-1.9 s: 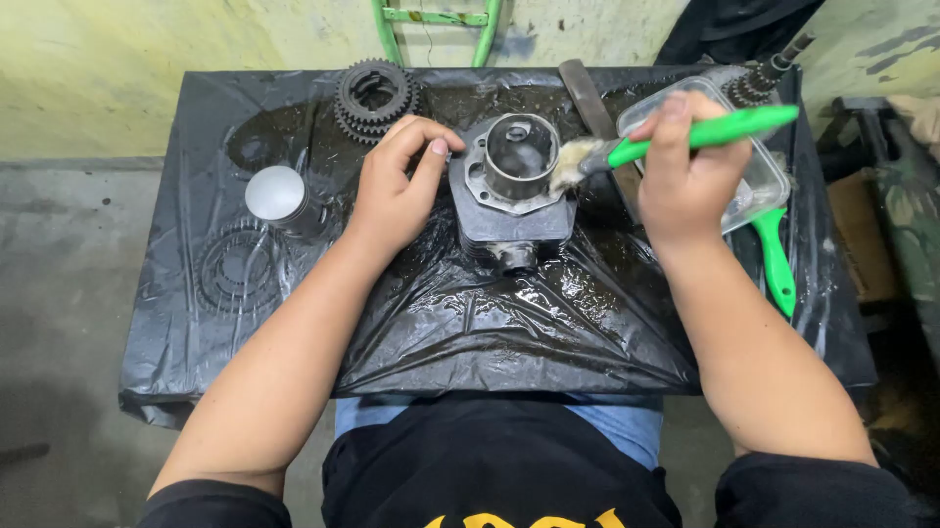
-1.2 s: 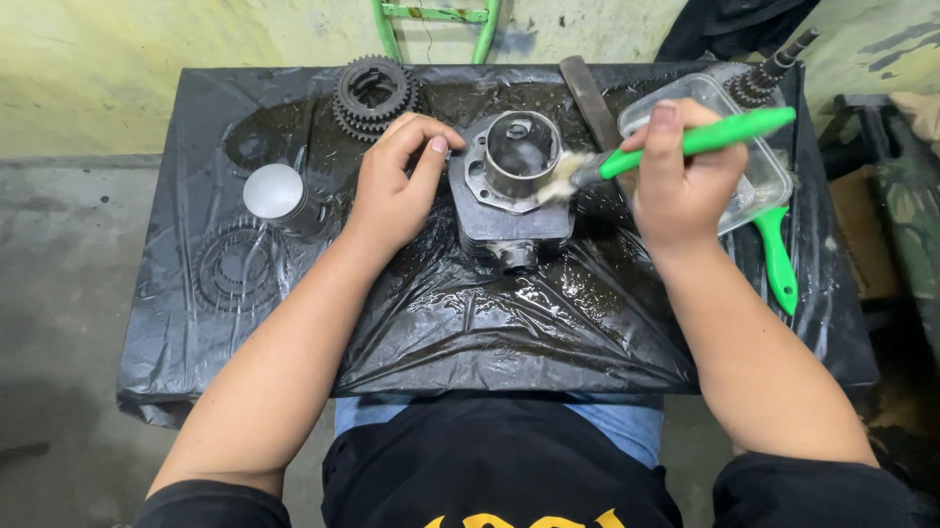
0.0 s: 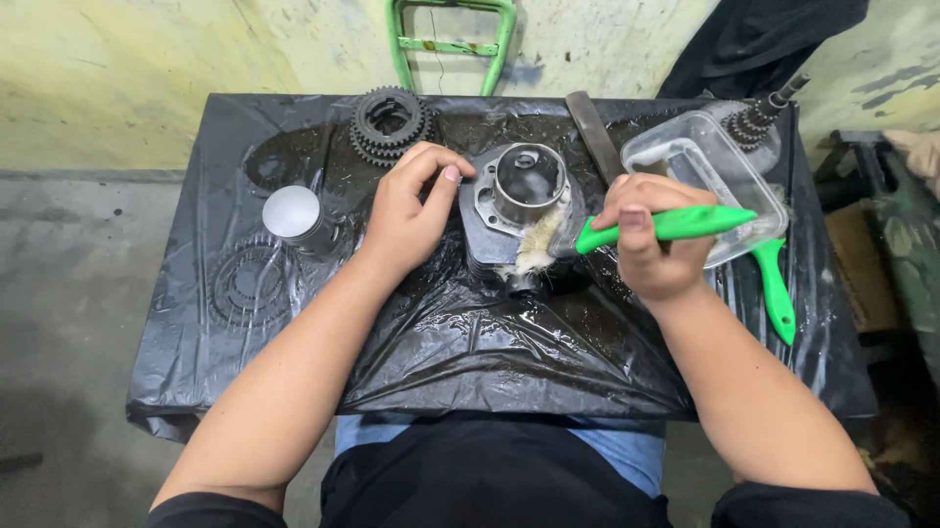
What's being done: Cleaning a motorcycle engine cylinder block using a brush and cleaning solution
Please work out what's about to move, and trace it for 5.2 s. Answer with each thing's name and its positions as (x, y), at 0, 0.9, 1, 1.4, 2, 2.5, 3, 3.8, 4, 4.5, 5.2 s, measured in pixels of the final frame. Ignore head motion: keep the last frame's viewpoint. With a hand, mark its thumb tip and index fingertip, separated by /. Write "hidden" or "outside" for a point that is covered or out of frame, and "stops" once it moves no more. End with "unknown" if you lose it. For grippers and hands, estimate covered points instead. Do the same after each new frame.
green-handled paintbrush with pale bristles: (634, 230) (661, 197) (657, 203) (643, 224) (620, 244) (592, 278) (649, 212) (608, 270) (630, 223) (618, 244) (618, 246)
right hand: (630, 202)/(603, 233) (666, 164)/(630, 197) (658, 171)/(629, 200) (640, 200)/(614, 227) (616, 222)/(593, 247) (563, 275)/(566, 268) (644, 178)/(626, 206) (585, 256)/(575, 262) (636, 195)/(602, 221) (615, 219)/(587, 248) (618, 212)/(587, 240)

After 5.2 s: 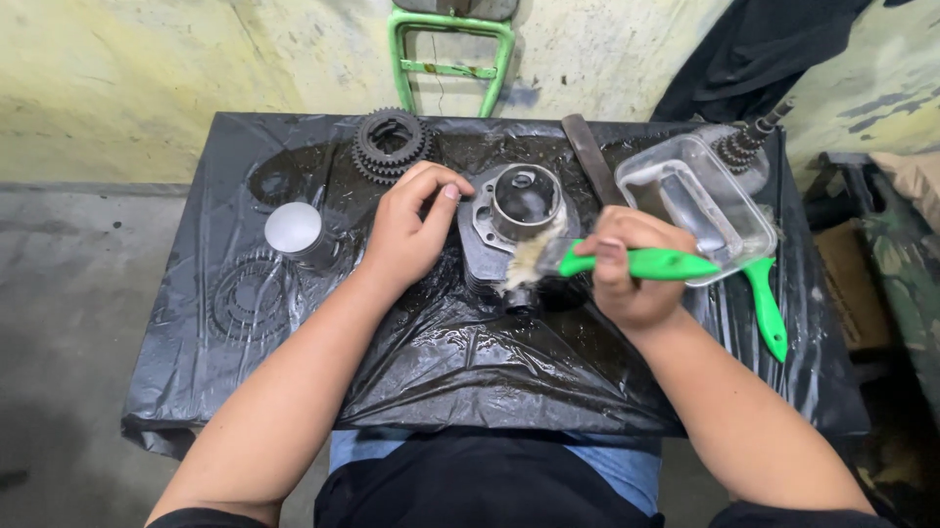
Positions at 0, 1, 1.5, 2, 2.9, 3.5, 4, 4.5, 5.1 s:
green-handled paintbrush with pale bristles: (611, 261) (643, 232) (611, 245) (650, 210) (652, 200) (656, 198) (665, 195) (678, 198) (619, 237)
right hand: (610, 228)/(581, 255) (646, 195)/(615, 230) (595, 218)/(583, 248) (634, 179)/(629, 204) (673, 179)/(619, 192) (676, 169)/(627, 193) (686, 166)/(665, 176) (722, 166)/(657, 200) (593, 237)/(584, 232)

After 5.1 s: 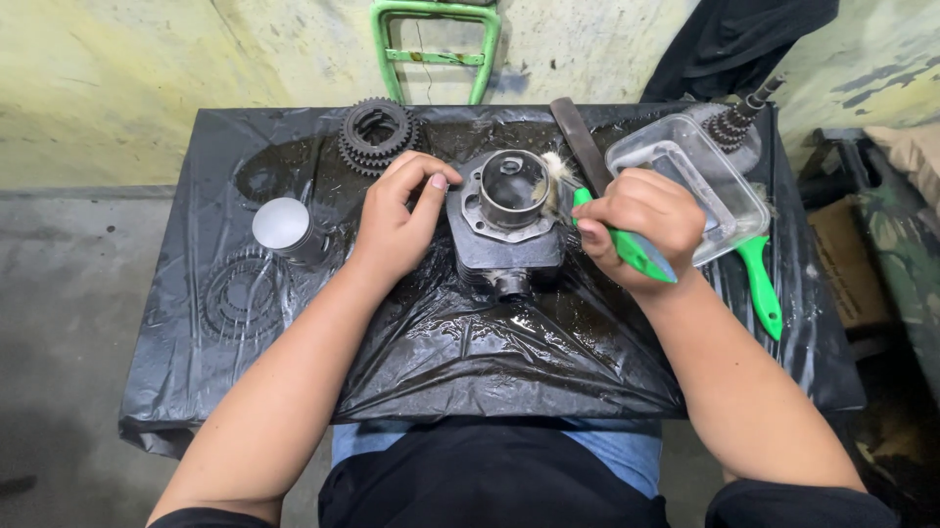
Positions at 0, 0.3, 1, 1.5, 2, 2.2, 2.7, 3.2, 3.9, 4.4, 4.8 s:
green-handled paintbrush with pale bristles: (608, 223) (632, 201) (609, 179) (651, 161) (641, 129) (644, 133) (646, 135) (573, 205) (563, 267) (620, 247) (516, 243)
left hand: (438, 175)/(459, 180) (439, 176)/(459, 181) (440, 175)/(460, 180) (439, 176)/(459, 181) (440, 175)/(460, 180) (439, 175)/(459, 180) (442, 176)/(458, 184) (411, 163)/(440, 162) (411, 162)/(432, 153) stops
right hand: (581, 223)/(573, 219) (632, 189)/(596, 192) (610, 156)/(574, 175) (675, 129)/(630, 147) (706, 121)/(643, 115) (737, 124)/(639, 112) (757, 112)/(658, 131) (614, 225)/(569, 203) (584, 287)/(543, 271) (678, 235)/(604, 249) (510, 258)/(500, 246)

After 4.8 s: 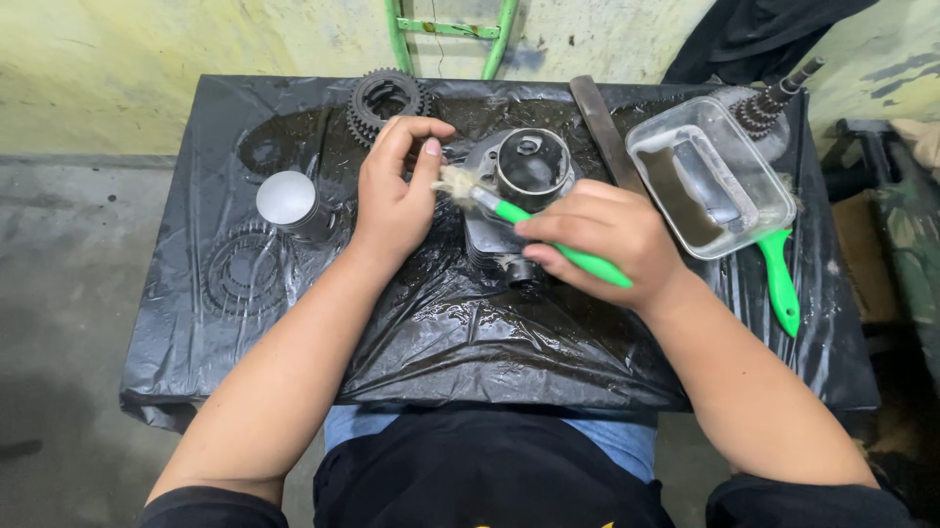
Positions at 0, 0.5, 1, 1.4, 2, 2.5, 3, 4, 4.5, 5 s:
green-handled paintbrush with pale bristles: (535, 229) (603, 244) (596, 252) (556, 233) (558, 212) (547, 219) (386, 105) (408, 115) stops
left hand: (427, 139)/(447, 131) (428, 140)/(447, 131) (426, 140)/(446, 129) (424, 138)/(446, 130) (523, 248)/(496, 161) (524, 227)/(528, 195) (426, 133)/(399, 86) (444, 140)/(431, 112) stops
right hand: (528, 244)/(517, 231) (634, 234)/(583, 248) (616, 240)/(577, 257) (553, 231)/(541, 239) (561, 216)/(548, 203) (587, 266)/(554, 210) (677, 212)/(598, 182) (673, 195)/(590, 176) (663, 193)/(583, 177) (660, 194)/(581, 182)

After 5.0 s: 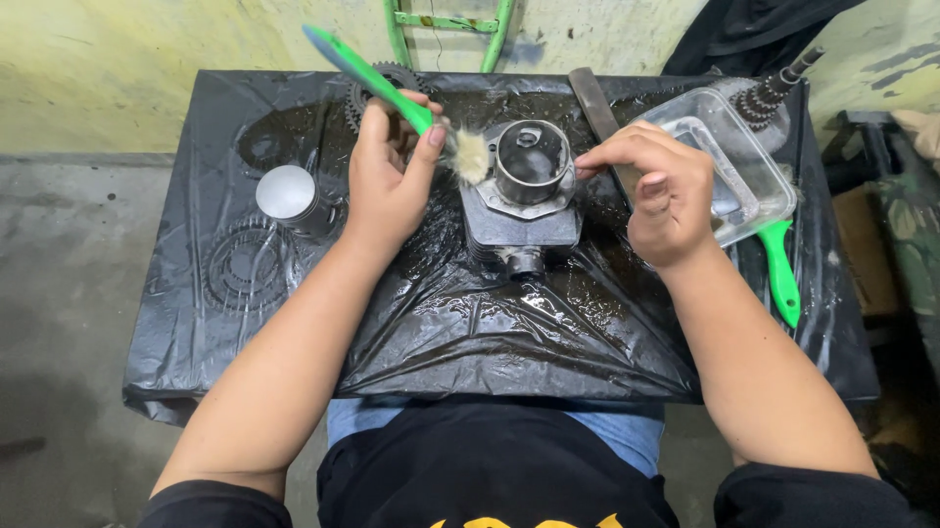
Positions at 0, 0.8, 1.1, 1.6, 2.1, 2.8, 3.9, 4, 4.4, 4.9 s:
green-handled paintbrush with pale bristles: (402, 106) (404, 109) (412, 117) (410, 109) (431, 121) (411, 105) stops
left hand: (436, 129)/(423, 103) (435, 130)/(428, 111) (456, 146)/(441, 107) (447, 143)/(435, 109) (454, 152)/(451, 118) (429, 130)/(431, 106) (435, 136)/(429, 109) (435, 130)/(427, 102) (434, 132)/(421, 108) (440, 134)/(432, 98)
right hand: (658, 181)/(579, 172) (655, 184)/(579, 175) (660, 188)/(581, 173) (652, 185)/(577, 177) (647, 185)/(572, 176) (642, 186)/(572, 177) (541, 190)/(552, 117) (545, 183)/(551, 119) (553, 180)/(550, 121) (561, 177)/(551, 119)

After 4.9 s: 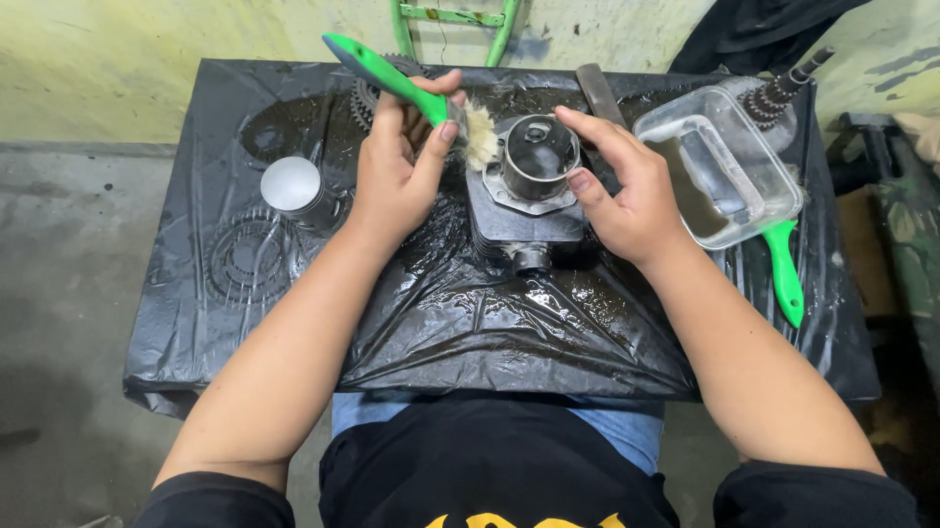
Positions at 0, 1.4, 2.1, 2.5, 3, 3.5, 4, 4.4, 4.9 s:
green-handled paintbrush with pale bristles: (417, 98) (413, 98) (438, 119) (428, 106) (428, 108) (426, 106) (429, 109) (425, 104) (436, 113)
left hand: (450, 127)/(443, 90) (446, 126)/(435, 95) (462, 149)/(458, 118) (455, 138)/(459, 113) (456, 139)/(458, 114) (449, 132)/(451, 114) (455, 139)/(457, 116) (458, 133)/(454, 101) (470, 150)/(466, 121)

